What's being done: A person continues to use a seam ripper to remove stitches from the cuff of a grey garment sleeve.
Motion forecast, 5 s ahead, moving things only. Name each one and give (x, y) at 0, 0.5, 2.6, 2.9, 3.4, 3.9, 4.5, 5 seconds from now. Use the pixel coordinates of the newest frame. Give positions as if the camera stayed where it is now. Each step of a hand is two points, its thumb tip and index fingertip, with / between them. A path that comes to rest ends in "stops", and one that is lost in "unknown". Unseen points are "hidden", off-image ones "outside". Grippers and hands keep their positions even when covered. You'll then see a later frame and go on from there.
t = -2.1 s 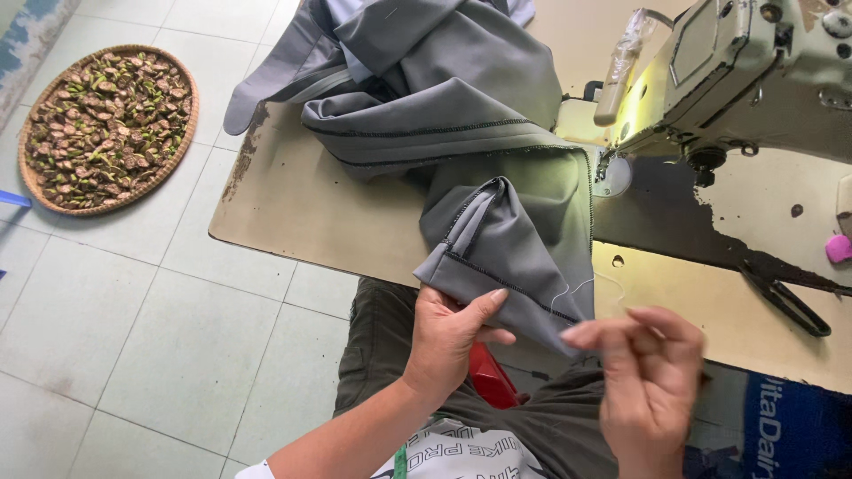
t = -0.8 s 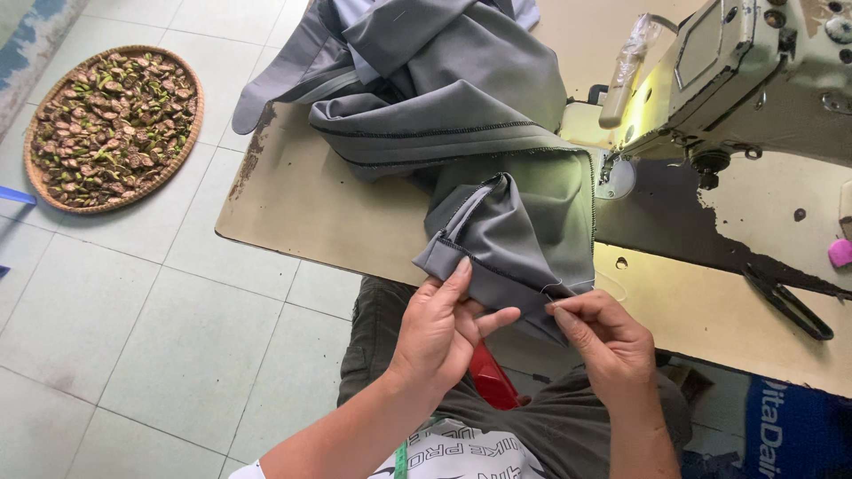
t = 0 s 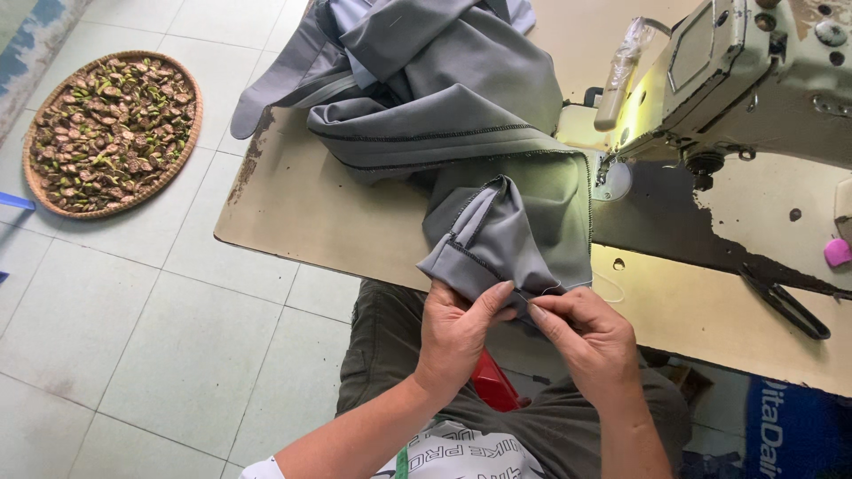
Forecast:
sewing needle with white thread: (526, 298) (530, 305) (589, 348) (580, 306) hidden hidden hidden (578, 308)
left hand: (507, 293)/(487, 263) (513, 292)/(506, 265) (532, 310)/(525, 294) (512, 297)/(507, 269) (509, 277)/(512, 254) (494, 291)/(488, 265) (477, 279)/(484, 268) (468, 259)/(490, 266)
right hand: (536, 318)/(533, 311) (539, 321)/(538, 318) (547, 384)/(607, 343) (603, 339)/(599, 326) (601, 327)/(580, 306) (555, 319)/(564, 302) (494, 323)/(522, 288) (605, 347)/(592, 329)

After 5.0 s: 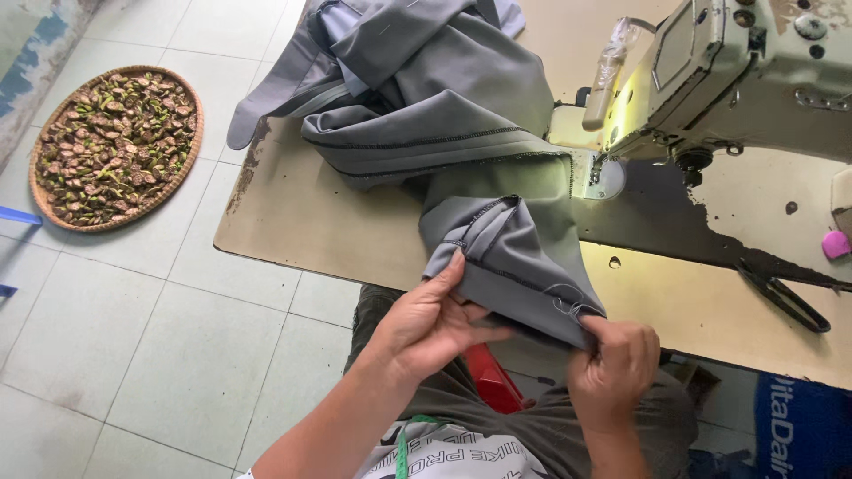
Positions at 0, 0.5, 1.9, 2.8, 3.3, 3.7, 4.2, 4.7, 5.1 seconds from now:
sewing needle with white thread: (575, 309) (557, 306) hidden (522, 312) (544, 313) (559, 314) (575, 315) (513, 302) (505, 303)
left hand: (462, 263)/(485, 269) (471, 281)/(491, 289) (495, 276)/(498, 287) (488, 271)/(498, 273) (466, 264)/(481, 269) (465, 273)/(479, 277) (481, 286)/(488, 282) (472, 284)/(475, 276) (473, 286)/(474, 278)
right hand: (603, 347)/(589, 330) (578, 334)/(579, 322) (518, 318)/(530, 314) (545, 319)/(543, 320) unknown

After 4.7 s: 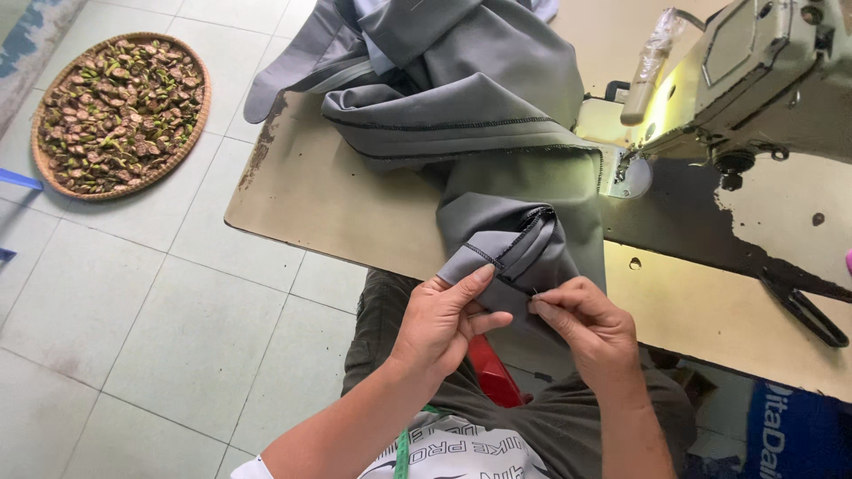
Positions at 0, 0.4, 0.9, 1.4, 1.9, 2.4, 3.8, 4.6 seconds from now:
left hand: (489, 276)/(492, 268) (490, 279)/(490, 270) (494, 280)/(497, 273) (514, 284)/(513, 272) (525, 291)/(528, 274) (502, 268)/(500, 254) (441, 180)/(461, 171) (489, 273)/(498, 279)
right hand: (543, 316)/(541, 306) (536, 328)/(529, 307) (529, 322)/(524, 307) (530, 315)/(532, 317) (530, 304)/(526, 293) unknown

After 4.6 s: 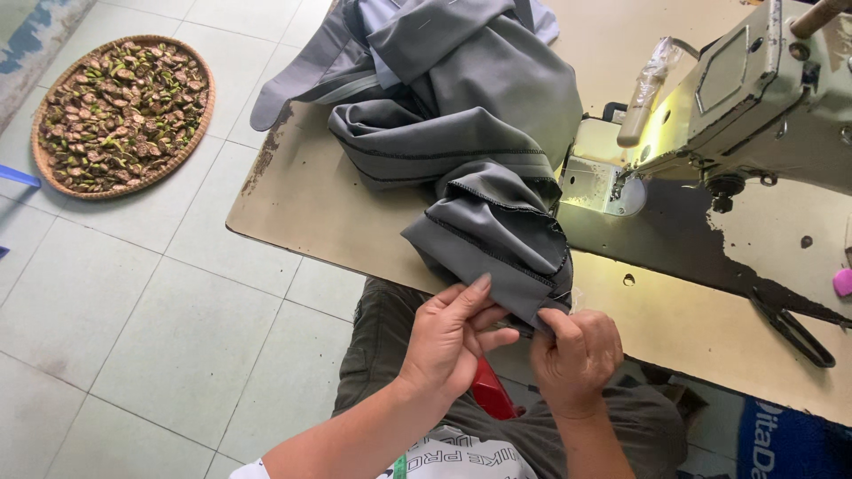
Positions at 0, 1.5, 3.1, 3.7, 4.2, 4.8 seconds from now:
sewing needle with white thread: hidden (528, 316) (523, 320) (552, 312) (687, 344) hidden
left hand: (487, 286)/(496, 292) (506, 297)/(507, 290) (517, 292)/(519, 279) (528, 309)/(524, 297) (528, 305)/(516, 271) (535, 315)/(512, 268)
right hand: (566, 322)/(544, 321) (535, 325)/(534, 326) (835, 460)/outside (578, 322)/(578, 318) outside/(831, 439) unknown

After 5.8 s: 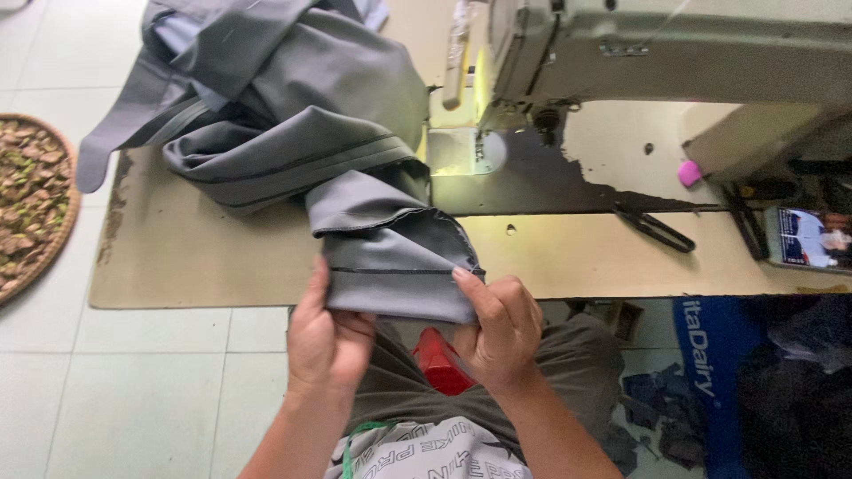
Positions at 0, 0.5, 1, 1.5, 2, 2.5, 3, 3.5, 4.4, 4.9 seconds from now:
grey garment: (326, 160) (313, 139) (317, 167) (316, 167) (320, 167) (314, 164) stops
sewing needle with white thread: hidden hidden hidden (464, 278) (478, 259) (480, 293) (433, 282) (426, 287) (404, 288) (529, 274)
left hand: (322, 266)/(340, 258) (320, 220)/(335, 209) (379, 288)/(392, 282) (387, 292)/(392, 295) (355, 264)/(376, 254) (358, 275)/(375, 264) (394, 287)/(396, 269) (394, 287)/(393, 265) (401, 292)/(398, 279) (378, 288)/(382, 266)
right hand: (468, 305)/(458, 281) (479, 284)/(474, 264) (477, 291)/(459, 288) (468, 298)/(448, 299) (495, 285)/(487, 284) (512, 290)/(519, 277) (451, 303)/(439, 289) (448, 307)/(436, 289) (409, 301)/(411, 285) (660, 255)/(643, 283)

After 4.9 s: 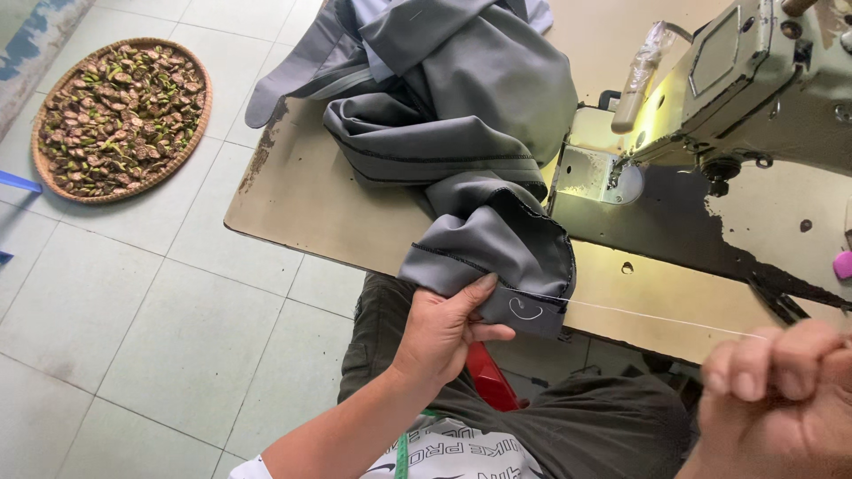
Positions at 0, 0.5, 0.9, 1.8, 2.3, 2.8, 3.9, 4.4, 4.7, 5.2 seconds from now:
sewing needle with white thread: (666, 319) (677, 320) (585, 297) (573, 313) (537, 311) (533, 307) (525, 312) (675, 332) hidden hidden
left hand: (493, 285)/(495, 265) (500, 291)/(505, 278) (497, 283)/(503, 276) (508, 297)/(497, 273) (504, 300)/(497, 277) (507, 300)/(497, 269) (512, 298)/(502, 278) (491, 291)/(486, 262) (490, 289)/(486, 266) (518, 302)/(522, 293)
right hand: outside/(818, 372) (799, 397)/(784, 391) (609, 339)/(598, 318) (583, 357)/(597, 330) (557, 341)/(545, 316) (551, 336)/(539, 312) (575, 327)/(568, 326) outside/(842, 419) unknown

